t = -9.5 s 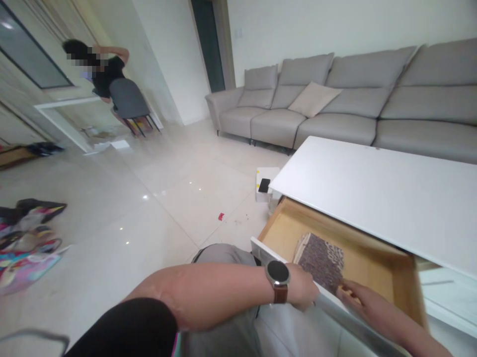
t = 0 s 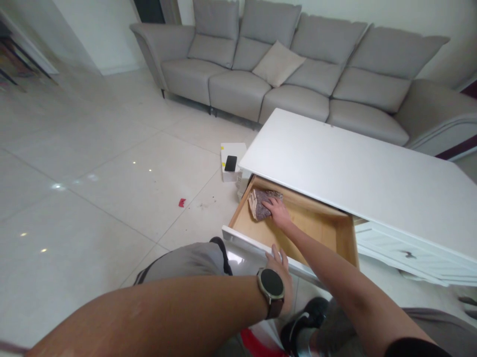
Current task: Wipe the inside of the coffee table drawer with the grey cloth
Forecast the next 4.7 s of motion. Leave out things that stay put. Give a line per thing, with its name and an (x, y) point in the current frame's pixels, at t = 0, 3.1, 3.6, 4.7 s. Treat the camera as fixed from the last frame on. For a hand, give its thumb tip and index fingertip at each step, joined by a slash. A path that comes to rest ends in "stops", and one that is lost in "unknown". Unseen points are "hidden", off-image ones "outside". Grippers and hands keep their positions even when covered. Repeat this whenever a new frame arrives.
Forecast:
grey patterned cloth: (263, 204) (316, 215) (257, 218) (259, 218)
right hand: (272, 213)/(262, 202) (315, 226)/(310, 214) (261, 235)/(249, 219) (264, 233)/(254, 216)

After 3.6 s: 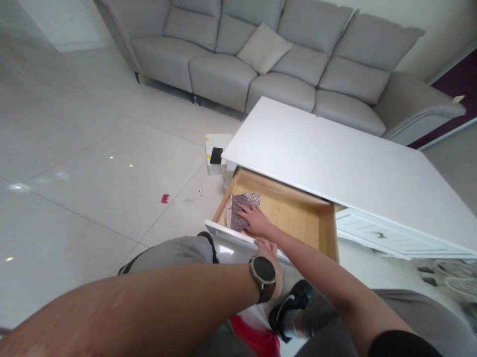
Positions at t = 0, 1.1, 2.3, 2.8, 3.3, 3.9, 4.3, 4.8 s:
grey patterned cloth: (243, 211) (245, 211) (245, 211) (245, 211) (262, 206) (341, 239) (314, 235) (300, 229)
right hand: (247, 228)/(235, 213) (251, 226)/(240, 209) (250, 226)/(240, 209) (250, 226)/(241, 209) (271, 213)/(264, 202) (358, 235)/(338, 229) (333, 236)/(318, 216) (315, 238)/(297, 221)

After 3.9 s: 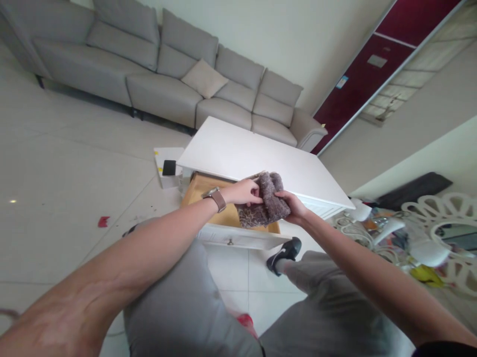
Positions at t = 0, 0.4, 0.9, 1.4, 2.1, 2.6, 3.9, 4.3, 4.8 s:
grey patterned cloth: (266, 200) (254, 205) (252, 214) (239, 209) stops
left hand: (261, 202)/(256, 201) (256, 197)/(251, 198) (231, 232)/(233, 232) (230, 233)/(232, 234) (233, 234)/(233, 234) (234, 236)/(235, 233) (236, 238)/(236, 234) stops
right hand: (273, 195)/(265, 196) (264, 202)/(256, 194) (263, 218)/(249, 209) (246, 222)/(231, 212) stops

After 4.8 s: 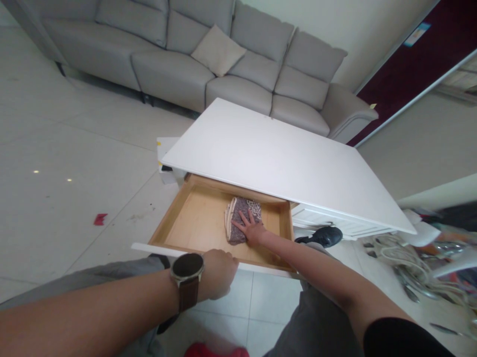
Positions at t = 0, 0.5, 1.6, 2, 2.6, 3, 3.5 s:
grey patterned cloth: (242, 219) (242, 220) (271, 220) (273, 219) (261, 212) (278, 221) (269, 219)
right hand: (249, 240)/(231, 221) (250, 240)/(231, 222) (286, 216)/(276, 210) (277, 227)/(274, 226) (276, 210)/(266, 207) (283, 231)/(280, 230) (285, 222)/(272, 213)

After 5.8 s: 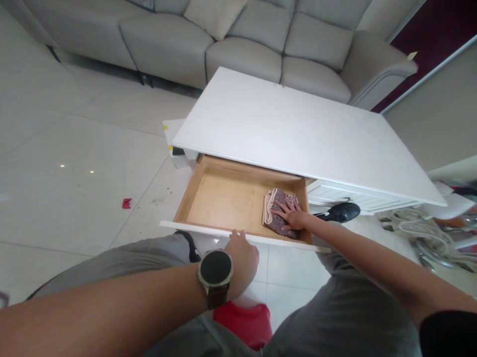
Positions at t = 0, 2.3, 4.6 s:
grey patterned cloth: (280, 211) hidden (227, 190)
left hand: (248, 254)/(248, 252) (249, 252)/(250, 251) (258, 269)/(254, 271)

